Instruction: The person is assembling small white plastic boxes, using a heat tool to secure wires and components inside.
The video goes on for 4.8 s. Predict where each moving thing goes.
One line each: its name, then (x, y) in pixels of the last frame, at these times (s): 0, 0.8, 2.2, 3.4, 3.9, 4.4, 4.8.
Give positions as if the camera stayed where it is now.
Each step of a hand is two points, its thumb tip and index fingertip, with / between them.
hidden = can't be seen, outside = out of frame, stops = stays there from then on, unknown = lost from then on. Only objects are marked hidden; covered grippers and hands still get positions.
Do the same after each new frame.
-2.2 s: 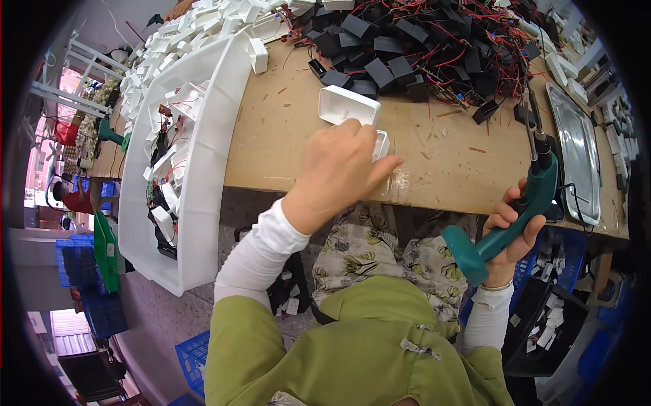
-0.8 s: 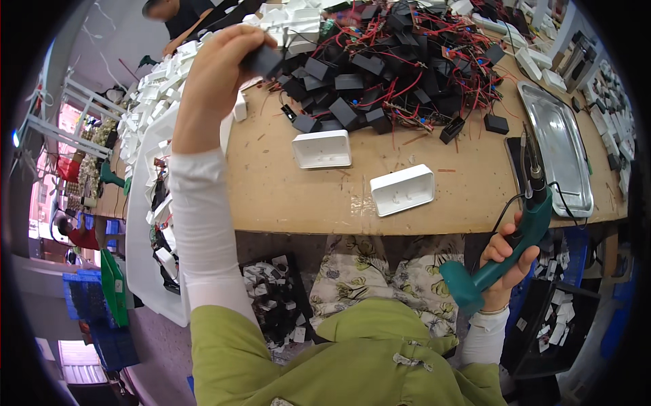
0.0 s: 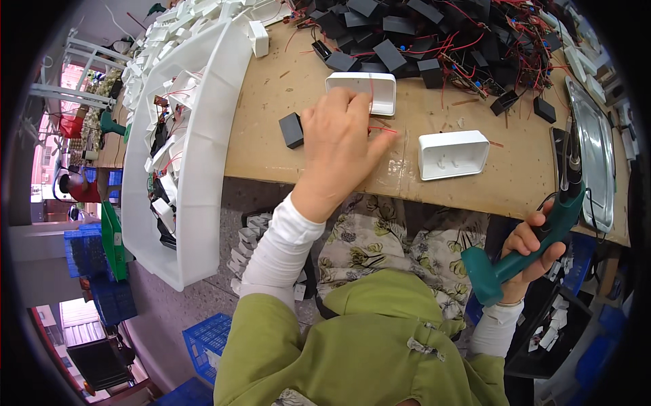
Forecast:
green soldering gun: (561, 218) (543, 203) (526, 265) (519, 252) (519, 250) stops
black component with circuit board and red wires: (293, 130) (329, 139) (341, 142) stops
left hand: (387, 130)/(371, 107) (404, 186)/(411, 177) (429, 158)/(431, 155) stops
right hand: (558, 251)/(546, 195) (549, 234)/(525, 180) (511, 296)/(514, 254) (503, 284)/(512, 242) unknown

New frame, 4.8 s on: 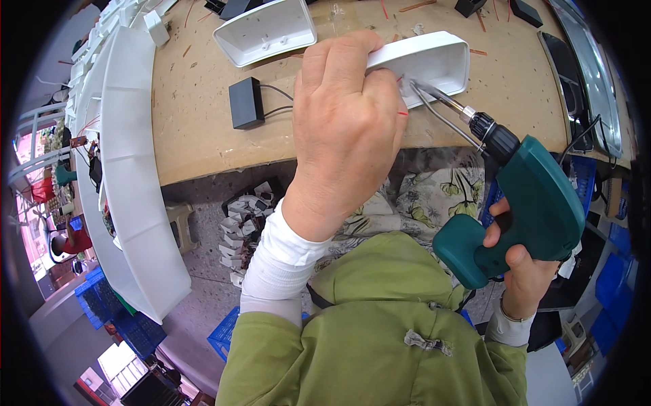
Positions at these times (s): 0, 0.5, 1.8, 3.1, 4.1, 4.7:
green soldering gun: (538, 192) (540, 195) hidden (538, 194) (563, 214) (579, 223)
left hand: (383, 88)/(383, 80) (383, 87)/(382, 80) (380, 82)/(365, 50) stops

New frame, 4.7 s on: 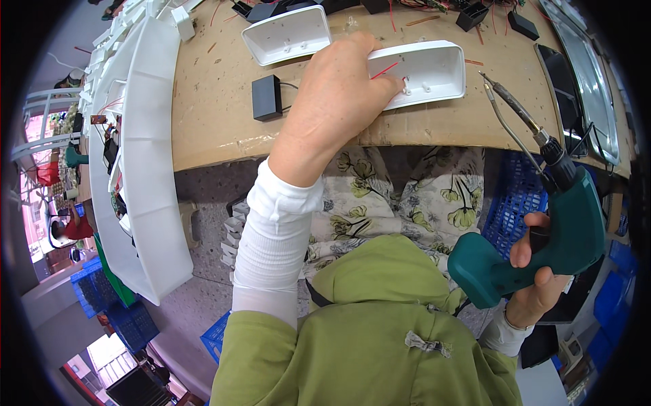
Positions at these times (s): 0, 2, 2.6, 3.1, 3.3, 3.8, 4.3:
green soldering gun: (572, 218) (570, 215) (564, 212) (553, 214) (551, 210) (544, 197) (536, 183)
left hand: (393, 81)/(375, 62) (380, 110)/(393, 91) (379, 101)/(387, 94) (397, 74)/(399, 67) (389, 65)/(391, 61) stops
right hand: (546, 278)/(555, 203) (546, 271)/(553, 202) (542, 269)/(546, 198) (529, 269)/(533, 201) (526, 265)/(530, 197) unknown

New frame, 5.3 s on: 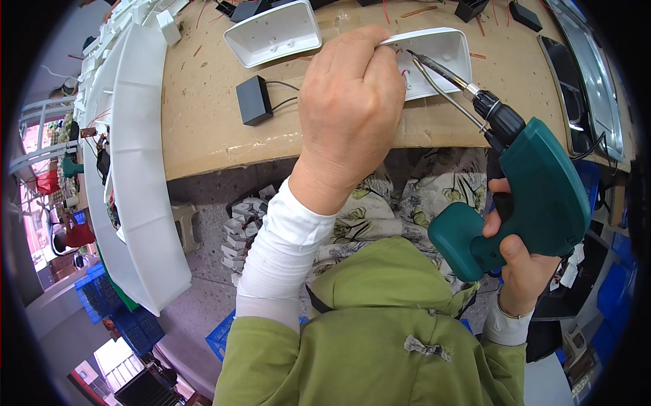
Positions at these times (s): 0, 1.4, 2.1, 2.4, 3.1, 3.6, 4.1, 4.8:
green soldering gun: (544, 181) (541, 176) (545, 193) (547, 194) (574, 232) (566, 220) (564, 174) (561, 165)
left hand: (385, 59)/(387, 51) (387, 68)/(383, 58) (386, 69)/(384, 58) (389, 69)/(388, 58) (390, 62)/(382, 40) (410, 51)/(395, 44) (414, 45)/(396, 39) (414, 44)/(394, 40)
right hand: (513, 237)/(523, 168) (506, 236)/(514, 172) (510, 252)/(526, 176) (515, 255)/(529, 177) (534, 289)/(549, 206) (536, 280)/(549, 200) (527, 231)/(545, 163) (518, 226)/(539, 162)

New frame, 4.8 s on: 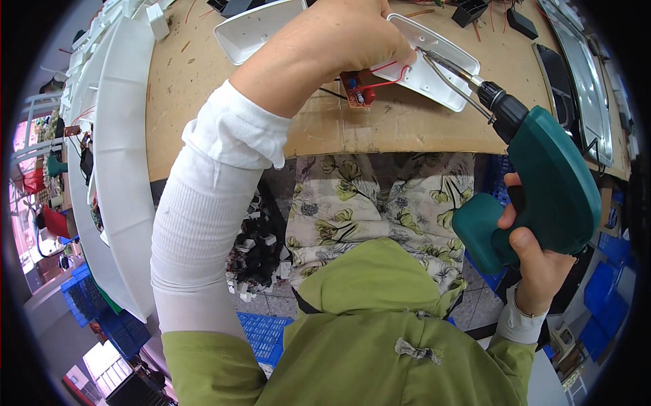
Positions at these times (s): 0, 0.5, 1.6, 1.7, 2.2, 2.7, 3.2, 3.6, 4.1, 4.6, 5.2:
green soldering gun: (553, 173) (555, 171) (585, 222) (585, 221) (589, 223) (590, 231) (594, 197) (600, 206) (595, 214) (595, 219) (594, 224)
white plastic box: (427, 62) (427, 61) (425, 61) (424, 61) (428, 62) (418, 48) hidden hidden hidden hidden hidden
white plastic box: (255, 31) (255, 31) (255, 31) (255, 31) (255, 31) (255, 31) (255, 31) (255, 31) (294, 38) (354, 70) (352, 71)
black component with circuit board and red wires: hidden hidden hidden hidden hidden (265, 80) (109, 35) hidden hidden hidden hidden
left hand: (411, 47)/(391, 41) (410, 46)/(388, 39) (405, 47)/(380, 36) (407, 48)/(381, 37) (405, 51)/(387, 37) (384, 58)/(371, 38) unknown
right hand: (510, 232)/(532, 169) (517, 232)/(534, 170) (549, 275)/(568, 196) (549, 276)/(568, 197) (554, 278)/(572, 198) (560, 262)/(576, 206) (566, 240)/(579, 173) (573, 244)/(584, 179) (568, 257)/(580, 188) (565, 262)/(582, 192) (564, 268)/(580, 199)

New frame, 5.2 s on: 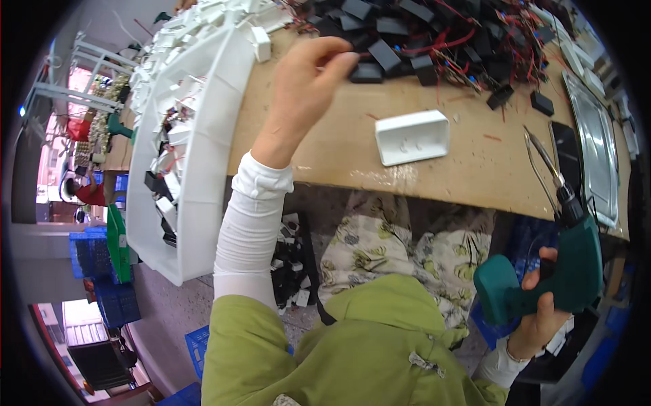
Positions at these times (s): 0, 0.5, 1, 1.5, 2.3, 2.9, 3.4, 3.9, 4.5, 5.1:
green soldering gun: (577, 262) (572, 238) (571, 228) (572, 219) (573, 245) (572, 241) (568, 237) (563, 242) (528, 247) (510, 235)
black component with circuit board and red wires: hidden hidden (294, 21) (287, 80) (286, 85) (282, 88) (292, 118) (298, 132) (310, 136) (311, 136)
left hand: (343, 59)/(341, 50) (273, 47)/(256, 44) (287, 10)/(269, 2) (282, 91)/(272, 75) (313, 116)/(324, 107) (306, 121)/(306, 121) (333, 157)/(337, 156) (353, 169)/(352, 165) (389, 152)/(387, 145) (393, 145)/(391, 139)
right hand: (547, 296)/(567, 245) (550, 269)/(561, 223) (553, 258)/(559, 216) (552, 251)/(560, 208) (551, 279)/(564, 229) (550, 277)/(562, 223) (543, 280)/(557, 221) (532, 290)/(552, 225) (500, 290)/(518, 238) (483, 273)/(498, 227)

